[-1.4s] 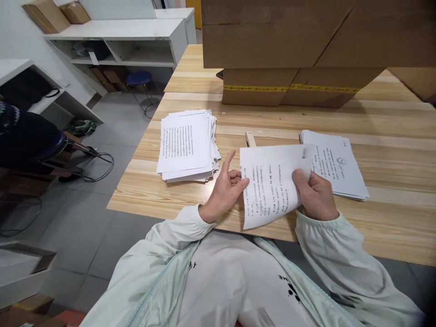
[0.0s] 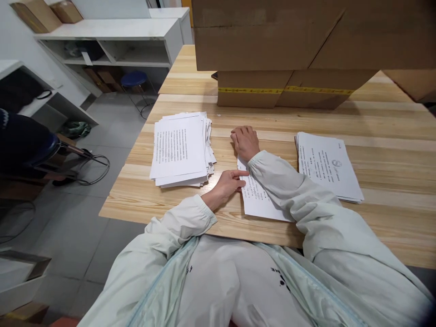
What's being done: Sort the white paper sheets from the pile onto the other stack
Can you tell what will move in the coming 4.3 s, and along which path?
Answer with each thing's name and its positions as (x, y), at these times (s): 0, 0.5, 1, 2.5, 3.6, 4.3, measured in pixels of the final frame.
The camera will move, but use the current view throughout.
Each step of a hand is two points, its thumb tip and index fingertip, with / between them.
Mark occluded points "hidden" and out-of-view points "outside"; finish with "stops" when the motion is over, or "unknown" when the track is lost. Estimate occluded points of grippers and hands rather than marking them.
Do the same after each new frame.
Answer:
white sheet with short printed lines: (259, 195) (263, 212) (358, 134) (325, 170) stops
white sheet with dense paragraph: (173, 146) (173, 146) (173, 146) (172, 151) (214, 151) (338, 173)
left hand: (247, 185)/(251, 176) (244, 205)/(248, 191) (222, 181)/(223, 165) (181, 166)/(184, 170) (150, 161)/(169, 152) (205, 163)/(221, 160)
right hand: (233, 136)/(231, 135) (309, 163)/(300, 177) (371, 156)/(368, 171) (202, 155)/(199, 160) (230, 168)/(230, 167) (331, 166)/(318, 167)

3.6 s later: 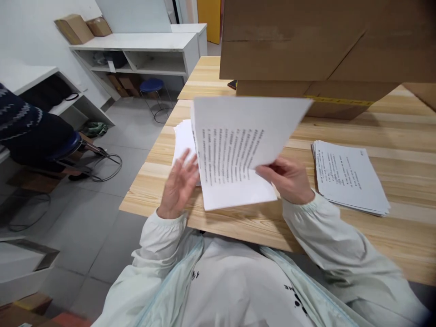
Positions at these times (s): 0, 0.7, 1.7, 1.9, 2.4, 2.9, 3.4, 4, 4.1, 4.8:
white sheet with dense paragraph: (238, 153) (368, 180) (281, 179) (282, 179) (283, 177) (319, 193) (294, 201) (283, 191) (285, 191) (280, 193)
left hand: (180, 158)/(194, 151) (225, 164)/(241, 162) (259, 179)/(255, 175) (264, 179)/(256, 175) (265, 177)/(256, 174) (268, 196)/(264, 180) (276, 201)/(277, 186) (270, 200)/(275, 186) (268, 199)/(272, 185) (268, 196)/(273, 183)
right hand: (254, 169)/(253, 168) (359, 173)/(343, 174) (284, 183)/(284, 177) (283, 182)/(285, 177) (286, 184)/(283, 180) (327, 199)/(317, 192) (313, 191)/(310, 189) (300, 190)/(303, 180) (322, 188)/(321, 174) (249, 140)/(244, 139)

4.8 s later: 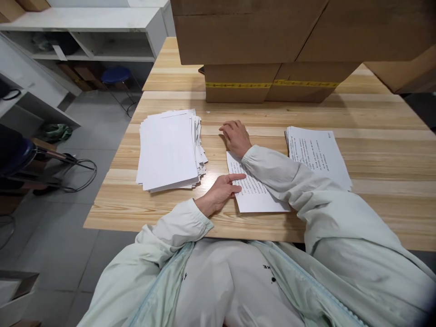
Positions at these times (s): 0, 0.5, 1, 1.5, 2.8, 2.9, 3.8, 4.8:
white sheet with dense paragraph: (253, 186) (250, 185) (257, 187) (274, 152) (313, 158) (319, 158) (314, 160) (314, 160)
left hand: (243, 191)/(248, 176) (229, 202)/(244, 188) (232, 183)/(232, 171) (237, 177)/(236, 165) (315, 166)/(297, 153) (316, 171)/(298, 151) (176, 171)/(176, 168) (178, 157)/(172, 159)
right hand: (222, 133)/(218, 132) (294, 173)/(279, 167) (268, 186)/(267, 175) (299, 162)/(293, 169) (350, 165)/(339, 162) (366, 167)/(362, 158) (199, 167)/(201, 163) (174, 159)/(184, 157)

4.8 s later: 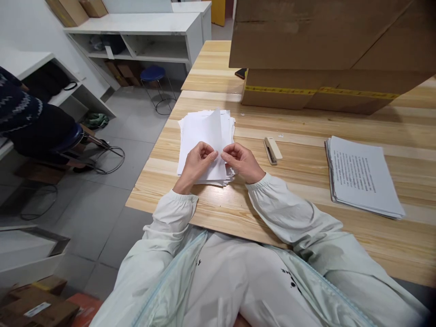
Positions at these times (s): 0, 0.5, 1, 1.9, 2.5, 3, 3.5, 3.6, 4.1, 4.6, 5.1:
blank white sheet: (202, 144) (204, 144) (203, 143) (206, 147) (249, 154) (266, 172) (320, 155) (276, 165) (292, 171) (281, 180) (294, 183)
blank white sheet: hidden hidden hidden hidden (317, 114) (227, 150) (250, 166) (233, 168) hidden hidden hidden
left hand: (219, 153)/(213, 154) (217, 150)/(211, 154) (218, 149)/(209, 151) (212, 157)/(213, 162) (191, 147)/(207, 146) (232, 159)/(247, 156) (226, 155)/(242, 151) (229, 156)/(245, 152) (265, 178)/(263, 184) (266, 179)/(259, 177) (273, 183)/(267, 182)
right hand: (219, 155)/(224, 154) (222, 156)/(226, 154) (221, 158)/(223, 154) (225, 147)/(225, 163) (266, 178)/(267, 174) (282, 187)/(280, 184) (333, 177)/(313, 171) (301, 178)/(294, 178) (292, 189)/(299, 172) (284, 185)/(289, 181) (308, 192)/(301, 184)

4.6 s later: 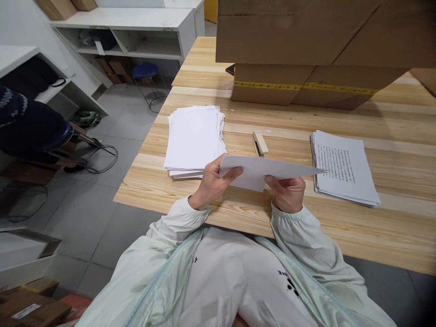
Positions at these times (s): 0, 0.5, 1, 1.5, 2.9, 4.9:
blank white sheet: (262, 171) (273, 172) (276, 177) (284, 193) (269, 187) (349, 165)
left hand: (245, 167)/(241, 167) (249, 171)/(247, 171) (256, 179)/(243, 154) (268, 194)/(276, 186) (253, 179)/(263, 172) (206, 153)/(207, 146)
right hand: (265, 176)/(271, 172) (285, 180)/(282, 174) (301, 181)/(292, 190) (301, 183)/(305, 197) (253, 123)/(250, 126) (391, 180)/(387, 180)

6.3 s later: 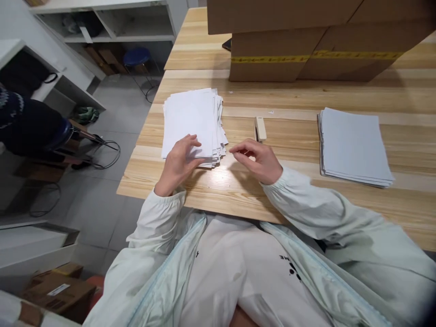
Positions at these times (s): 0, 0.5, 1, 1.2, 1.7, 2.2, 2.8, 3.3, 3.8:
blank white sheet: (189, 122) (185, 123) (181, 121) (180, 121) (188, 123) (187, 123) (247, 155) (256, 163) (291, 146)
blank white sheet: hidden hidden hidden hidden (199, 118) (215, 122) (236, 127) (226, 133) (238, 158)
left hand: (203, 159)/(201, 146) (194, 150)/(196, 152) (185, 126)/(191, 139) (199, 136)/(192, 138) (193, 137)/(186, 128) (170, 122)/(193, 132) (182, 136)/(199, 131) (223, 147)/(232, 151) (224, 140)/(237, 140)
right hand: (234, 156)/(230, 156) (214, 149)/(212, 151) (199, 135)/(200, 136) (195, 143)/(200, 137) (201, 133)/(206, 124) (196, 132)/(210, 144) (248, 160)/(249, 159) (261, 178)/(262, 180) (297, 162)/(289, 170)

